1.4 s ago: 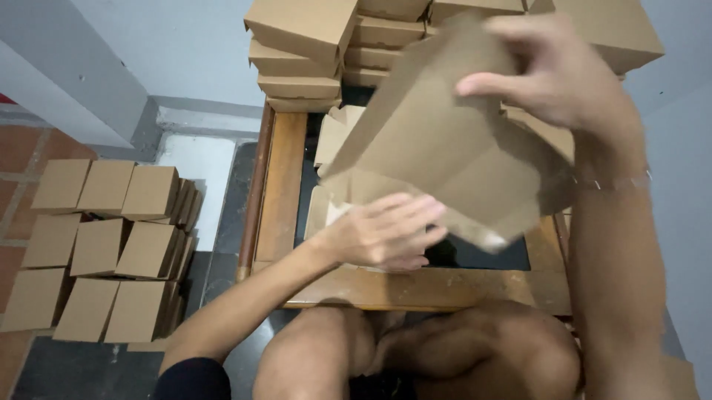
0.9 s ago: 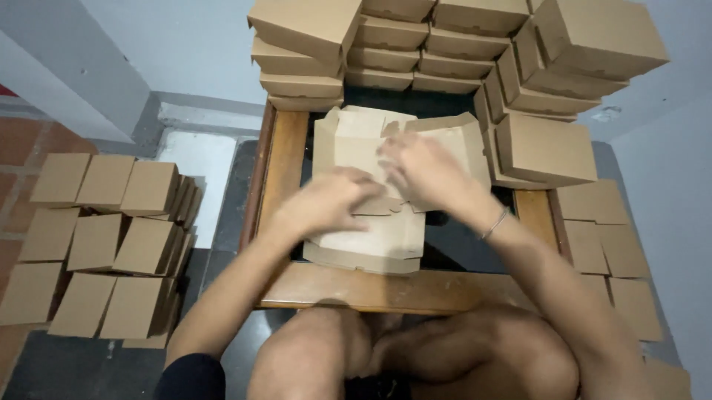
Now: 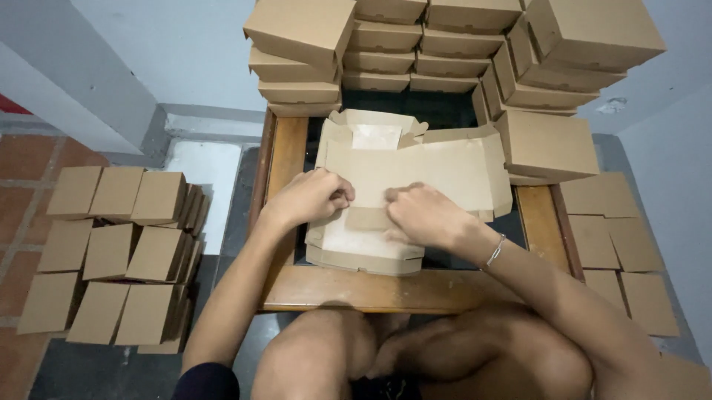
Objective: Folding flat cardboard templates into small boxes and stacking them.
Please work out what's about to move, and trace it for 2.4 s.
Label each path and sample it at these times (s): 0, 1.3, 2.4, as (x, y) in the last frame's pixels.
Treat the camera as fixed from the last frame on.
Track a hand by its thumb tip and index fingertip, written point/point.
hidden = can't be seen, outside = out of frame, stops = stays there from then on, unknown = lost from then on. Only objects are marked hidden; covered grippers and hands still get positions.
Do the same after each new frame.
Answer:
flat brown cardboard box template: (417, 178) (418, 182) (400, 177)
left hand: (345, 207)/(348, 206) (333, 211)/(320, 136) (324, 198)/(327, 207)
right hand: (385, 238)/(399, 219) (350, 235)/(345, 209) (367, 230)/(362, 210)

